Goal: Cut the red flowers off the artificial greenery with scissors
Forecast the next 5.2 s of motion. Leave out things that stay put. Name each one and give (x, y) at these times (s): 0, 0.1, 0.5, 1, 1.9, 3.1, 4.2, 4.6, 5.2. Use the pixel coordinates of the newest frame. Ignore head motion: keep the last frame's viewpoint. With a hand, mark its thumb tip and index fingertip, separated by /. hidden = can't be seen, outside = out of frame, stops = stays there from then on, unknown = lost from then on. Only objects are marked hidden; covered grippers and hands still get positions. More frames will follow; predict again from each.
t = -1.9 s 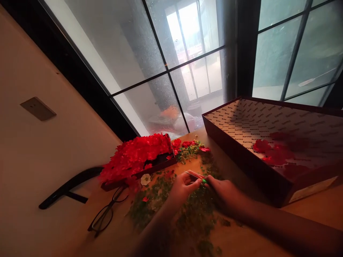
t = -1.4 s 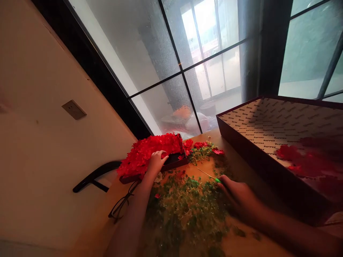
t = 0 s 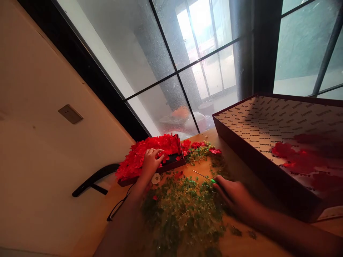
green-handled needle tool: (210, 179) (210, 180) (209, 179) (213, 176) (215, 175) (210, 183) (207, 183) (216, 166) (208, 177)
red fabric flower: (160, 153) (159, 157) (167, 163) (185, 177) (208, 191) (204, 183) (215, 186) (222, 170) (214, 181)
red fabric flower: hidden hidden (174, 160) (190, 176) (189, 167) stops
left hand: (164, 154)/(164, 153) (164, 156)/(165, 153) (168, 164)/(169, 163) (187, 178)/(182, 169) (208, 191)/(208, 187) (202, 189)/(203, 186) (199, 188)/(197, 172) (201, 178)/(200, 178) (195, 172)/(195, 170)
right hand: (214, 185)/(217, 192) (215, 185)/(218, 191) (214, 185)/(217, 192) (213, 183)/(215, 184) (212, 185)/(219, 190) (215, 191)/(212, 194) (217, 189)/(215, 194) (223, 172)/(218, 175) (216, 182)/(213, 187)

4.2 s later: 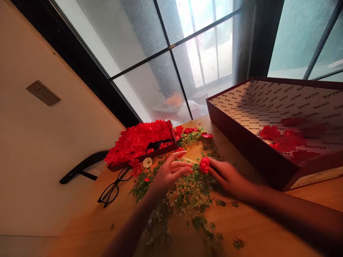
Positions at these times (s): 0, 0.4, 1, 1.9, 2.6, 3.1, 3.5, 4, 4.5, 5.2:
green-handled needle tool: (197, 163) (207, 148) (198, 158) (199, 169) (195, 162) (198, 160) (201, 159) (203, 157) (202, 160) (199, 164)
red fabric flower: (204, 166) (212, 151) (204, 162) (203, 170) (203, 165) hidden hidden hidden hidden hidden
left hand: (189, 168)/(188, 154) (191, 160)/(191, 160) (186, 154)/(186, 152) (198, 171)/(198, 169) (179, 164)/(179, 149) (159, 151)/(162, 151) (174, 156)/(177, 153) (180, 160)/(183, 160) (178, 160)/(180, 157) (182, 159)/(184, 157)
right hand: (206, 168)/(204, 173) (213, 153)/(208, 156) (205, 162)/(202, 167) (204, 173)/(202, 178) (204, 166)/(204, 172) unknown

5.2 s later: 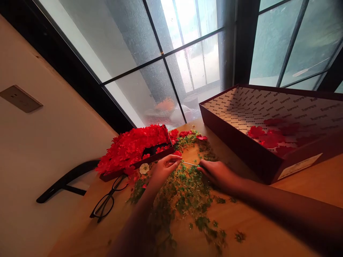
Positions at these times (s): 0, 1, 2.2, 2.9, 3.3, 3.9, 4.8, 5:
green-handled needle tool: (197, 166) (200, 156) (198, 156) (195, 169) (195, 166) (195, 167) (191, 165) (191, 164)
red fabric flower: (177, 154) (177, 154) (161, 148) (178, 164) (179, 163) (185, 166) (196, 177) (196, 166)
left hand: (181, 162)/(183, 159) (172, 156)/(173, 153) (162, 151)/(161, 147) (179, 161)/(179, 160) (177, 160)/(177, 161) (186, 165)/(188, 164) (196, 179)/(194, 179) (183, 159)/(184, 156)
right hand: (198, 168)/(203, 173) (201, 159)/(205, 165) (200, 159)/(204, 165) (196, 171)/(200, 176) (198, 169)/(201, 174) (197, 171)/(200, 174) (203, 184)/(198, 182) (199, 168)/(197, 171)

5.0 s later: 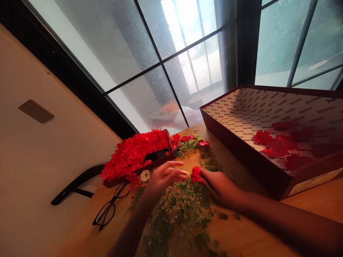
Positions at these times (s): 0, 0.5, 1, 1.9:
green-handled needle tool: (190, 173) (204, 149) (194, 162) (192, 167)
red fabric flower: (196, 174) (208, 153) (199, 164) (198, 169)
left hand: (180, 169)/(183, 165) (185, 160)/(186, 157) (176, 158)/(177, 158) (177, 160)/(178, 161)
right hand: (199, 178)/(197, 180) (209, 156)/(206, 158) (201, 167)/(201, 172) (200, 172)/(201, 178)

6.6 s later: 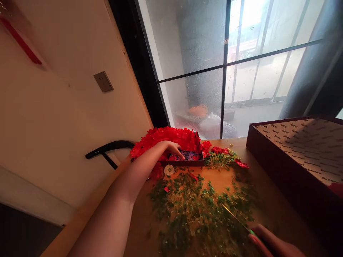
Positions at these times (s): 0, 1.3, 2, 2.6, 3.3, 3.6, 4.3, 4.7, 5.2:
green-handled needle tool: hidden hidden (259, 205) (259, 199) (246, 209) (243, 209) (242, 211) (241, 216) (243, 224)

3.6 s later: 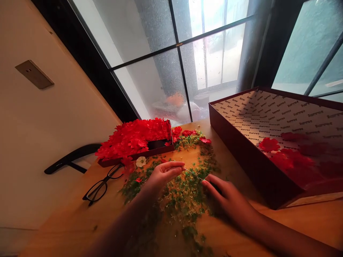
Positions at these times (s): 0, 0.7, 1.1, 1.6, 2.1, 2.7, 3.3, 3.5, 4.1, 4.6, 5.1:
green-handled needle tool: (200, 178) (200, 180) (200, 184) (200, 190) (197, 189) (203, 171) (202, 172) (203, 171) (203, 170) (206, 169) (206, 169)
red fabric flower: hidden hidden hidden hidden hidden hidden (126, 140) (162, 153) (184, 153) (194, 158) (200, 158)
left hand: (183, 169)/(184, 165) (186, 175)/(184, 171) (189, 181)/(191, 174) (197, 191)/(200, 185) (195, 189)/(198, 181) (132, 144)/(132, 140) (134, 139)/(134, 138) (159, 150)/(160, 149) (179, 148)/(180, 146) (190, 156)/(192, 154) (183, 152)/(183, 152)
right hand: (204, 183)/(207, 192) (203, 185)/(204, 193) (202, 188)/(202, 194) (202, 196)/(200, 197) (201, 194)/(199, 196) (208, 176)/(206, 182) (207, 177)/(206, 183) (208, 176)/(208, 184) (209, 174)/(209, 183) (211, 172)/(209, 180) (211, 172)/(211, 181)

